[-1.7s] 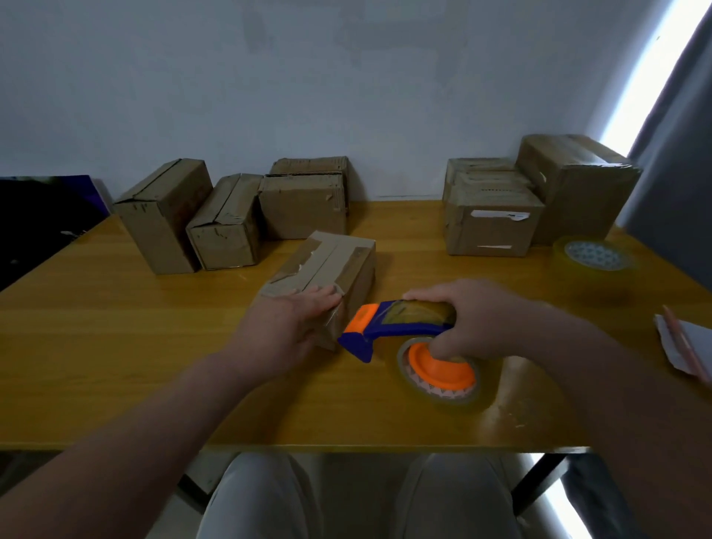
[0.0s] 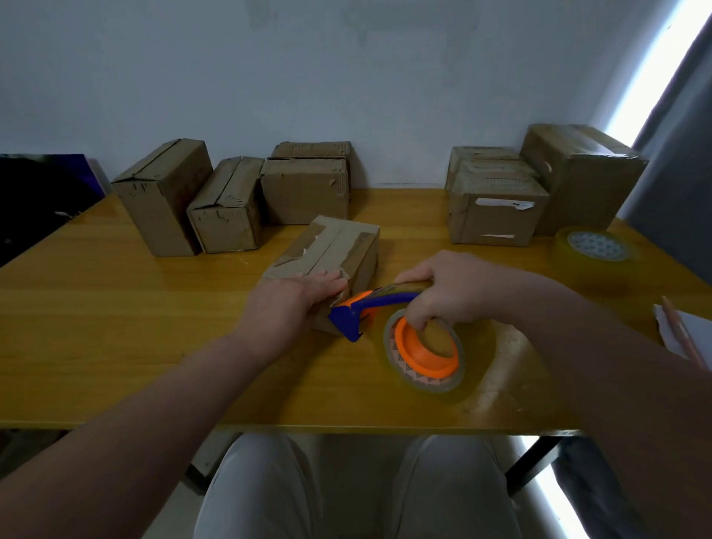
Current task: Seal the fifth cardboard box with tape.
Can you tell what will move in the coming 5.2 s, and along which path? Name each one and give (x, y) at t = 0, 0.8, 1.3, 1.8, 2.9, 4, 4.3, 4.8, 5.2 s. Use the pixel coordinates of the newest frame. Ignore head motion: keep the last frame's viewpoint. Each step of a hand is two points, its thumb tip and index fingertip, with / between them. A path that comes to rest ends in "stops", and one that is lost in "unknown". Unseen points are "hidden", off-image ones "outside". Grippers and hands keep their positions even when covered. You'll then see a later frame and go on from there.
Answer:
orange and blue tape dispenser: (406, 328) (411, 325) (402, 330) (434, 286) (439, 289) (421, 234) stops
right hand: (404, 324)/(384, 282) (395, 325)/(401, 316) (392, 333)/(378, 289) (414, 286)/(417, 235) (417, 275)/(424, 244) (364, 221)/(371, 210) (360, 211)/(366, 212) (371, 197)/(373, 225) (376, 195)/(381, 236)

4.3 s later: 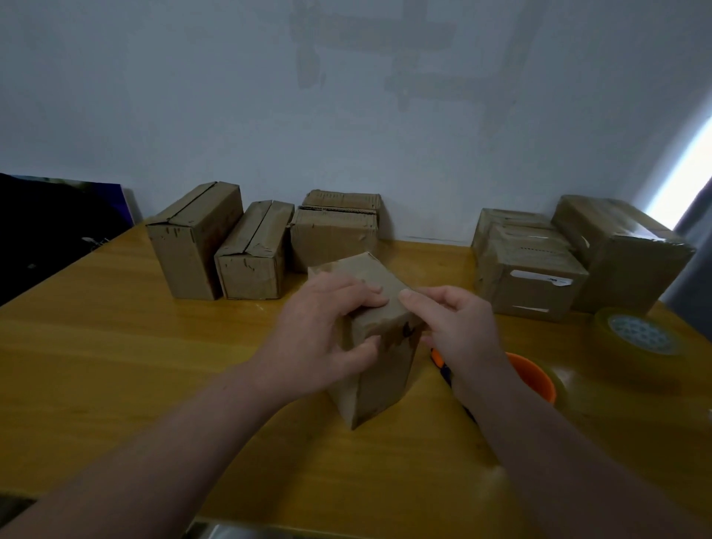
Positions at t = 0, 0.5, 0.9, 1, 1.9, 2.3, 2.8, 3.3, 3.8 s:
small flat cardboard box with torn patches: (369, 342) (368, 341) (366, 358) (366, 359) (360, 366) (356, 368) (364, 361) (365, 359) (359, 354)
left hand: (382, 337)/(384, 301) (384, 337)/(385, 298) (381, 316)/(389, 311) (373, 315)/(382, 314) (373, 307)/(371, 256) (366, 306)/(374, 262) (362, 300)/(365, 297) (363, 298)/(360, 301) (349, 299)/(344, 301)
right hand: (402, 290)/(408, 291) (414, 275)/(414, 304) (422, 276)/(425, 323) (430, 274)/(430, 323) (369, 287)/(381, 246) (367, 287)/(383, 243) (367, 235)/(387, 245) (379, 248)/(388, 255) (385, 288)/(392, 303)

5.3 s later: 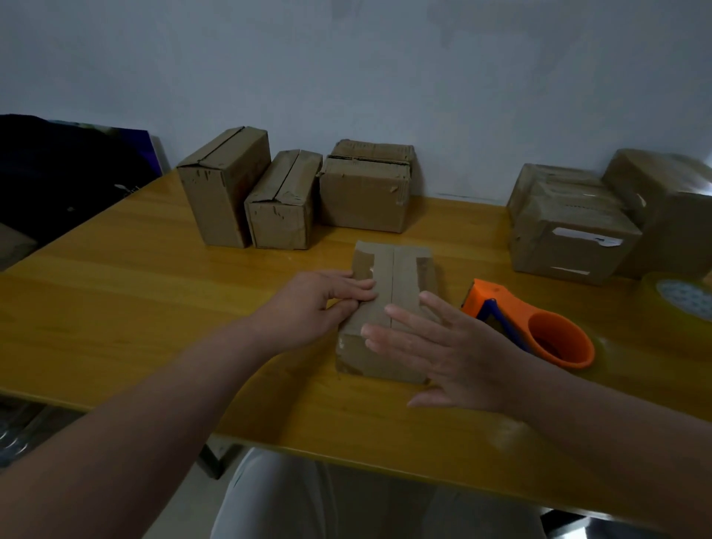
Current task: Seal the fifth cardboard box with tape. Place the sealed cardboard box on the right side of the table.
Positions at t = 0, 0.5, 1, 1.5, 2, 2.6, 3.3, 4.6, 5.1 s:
small flat cardboard box with torn patches: (386, 309) (383, 308) (387, 309) (395, 319) (394, 321) (381, 334) (350, 320) (459, 181) (480, 179)
cardboard box with ribbed worn flaps: (365, 194) (365, 194) (365, 194) (365, 194) (365, 194) (365, 194) (365, 194) (369, 191) (382, 197)
left hand: (355, 304)/(375, 285) (355, 303)/(376, 285) (355, 303)/(377, 286) (356, 302)/(379, 287) (356, 302)/(378, 286) (353, 308)/(373, 290) (316, 288)/(332, 269) (380, 196)/(381, 158) (400, 198)/(397, 169)
right hand: (407, 391)/(371, 326) (392, 383)/(352, 326) (384, 378)/(343, 329) (466, 395)/(435, 353) (470, 395)/(435, 347) (427, 399)/(399, 354) (320, 330)/(380, 262) (464, 203)/(446, 174) (483, 201)/(474, 177)

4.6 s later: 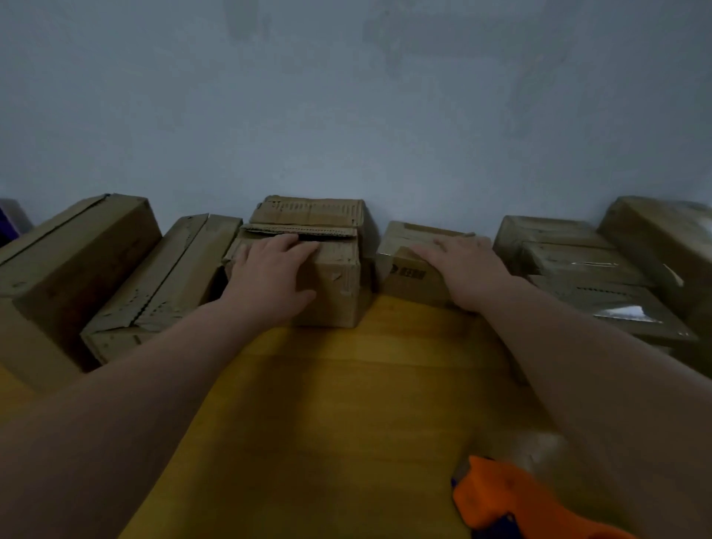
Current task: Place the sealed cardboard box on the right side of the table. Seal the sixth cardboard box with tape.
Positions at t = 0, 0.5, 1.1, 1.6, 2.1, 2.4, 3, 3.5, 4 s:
orange and blue tape dispenser: (523, 506) (523, 506) (523, 506) (530, 503) (566, 440) (484, 398) (436, 367) (453, 370) (462, 373)
small flat cardboard box with torn patches: (428, 263) (454, 258) (427, 253) stops
cardboard box with ribbed worn flaps: (303, 278) (320, 289) (333, 493) outside outside outside outside outside outside
left hand: (318, 286)/(316, 230) (346, 290)/(340, 245) (396, 504)/(380, 388) outside outside outside/(349, 501) outside/(423, 424) (385, 465)/(379, 416) (328, 403)/(335, 419)
right hand: (438, 280)/(409, 240) (463, 276)/(447, 241) (489, 405)/(466, 355) outside outside/(678, 457) outside/(631, 418) (518, 467)/(497, 328) (532, 467)/(507, 341) (530, 488)/(500, 367)

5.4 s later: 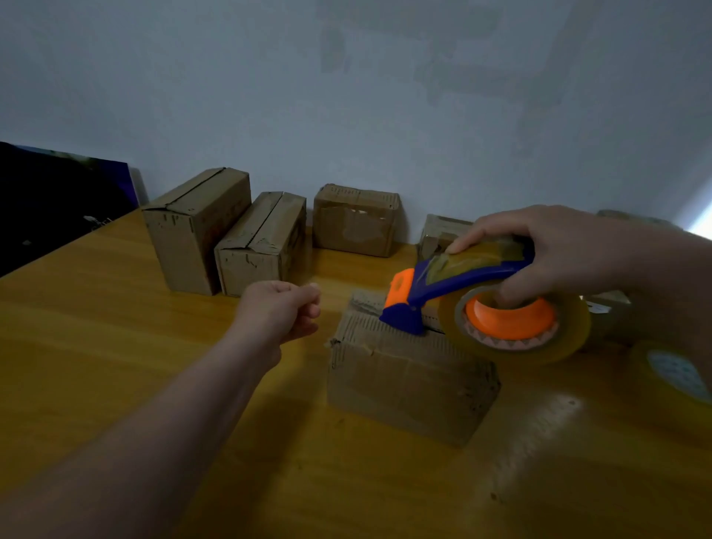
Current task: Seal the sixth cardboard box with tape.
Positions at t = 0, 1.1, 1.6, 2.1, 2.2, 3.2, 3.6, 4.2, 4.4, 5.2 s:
orange and blue tape dispenser: (489, 295) (478, 305) (477, 306) (464, 304) (452, 302) (562, 386) (549, 390) (456, 371) (466, 379) (570, 492)
cardboard box with ribbed worn flaps: (409, 370) (409, 370) (411, 375) (402, 373) (391, 368) (402, 364) (399, 361) (361, 333) (362, 336) (378, 342)
left hand: (316, 285)/(318, 300) (348, 294)/(348, 280) (383, 335)/(374, 318) (395, 346)/(400, 274) (386, 336)/(404, 274) (400, 351)/(397, 279) (482, 410)/(469, 326) (404, 362)/(422, 329) (404, 364)/(425, 325) (398, 363)/(424, 307)
right hand: (480, 297)/(441, 252) (461, 293)/(426, 259) (460, 296)/(426, 260) (441, 288)/(415, 252) (428, 284)/(405, 247) (562, 392)/(539, 316) (550, 416)/(543, 334) (449, 413)/(470, 322) (457, 430)/(476, 330) outside/(556, 408)

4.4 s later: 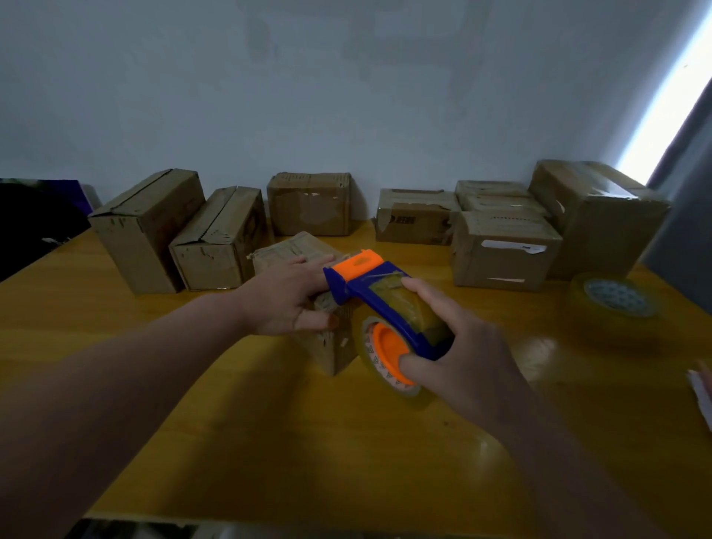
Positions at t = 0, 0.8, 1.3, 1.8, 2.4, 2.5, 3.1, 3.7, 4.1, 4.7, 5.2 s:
orange and blue tape dispenser: (395, 318) (462, 383) (420, 348) (445, 359) (426, 305) (424, 312) (436, 318) (433, 276) (423, 246) (434, 317) (454, 315)
cardboard box with ribbed worn flaps: (308, 300) (323, 304) (321, 305) (318, 304) (317, 298) (316, 298) (334, 306) stops
left hand: (346, 317)/(368, 283) (341, 317)/(365, 267) (344, 319)/(366, 267) (340, 317)/(365, 266) (373, 295)/(364, 250) (370, 304)/(366, 248) (340, 251)/(324, 223) (364, 269)/(345, 244) (340, 325)/(370, 268) (337, 312)/(354, 268) (355, 303)/(356, 269)
right hand: (392, 363)/(399, 274) (469, 426)/(452, 319) (402, 328)/(391, 290) (424, 335)/(429, 338) (407, 324)/(422, 266) (409, 335)/(418, 272) (420, 339)/(419, 279) (412, 273)/(443, 227) (423, 253)/(450, 207) (432, 318)/(446, 272) (459, 340)/(466, 276)

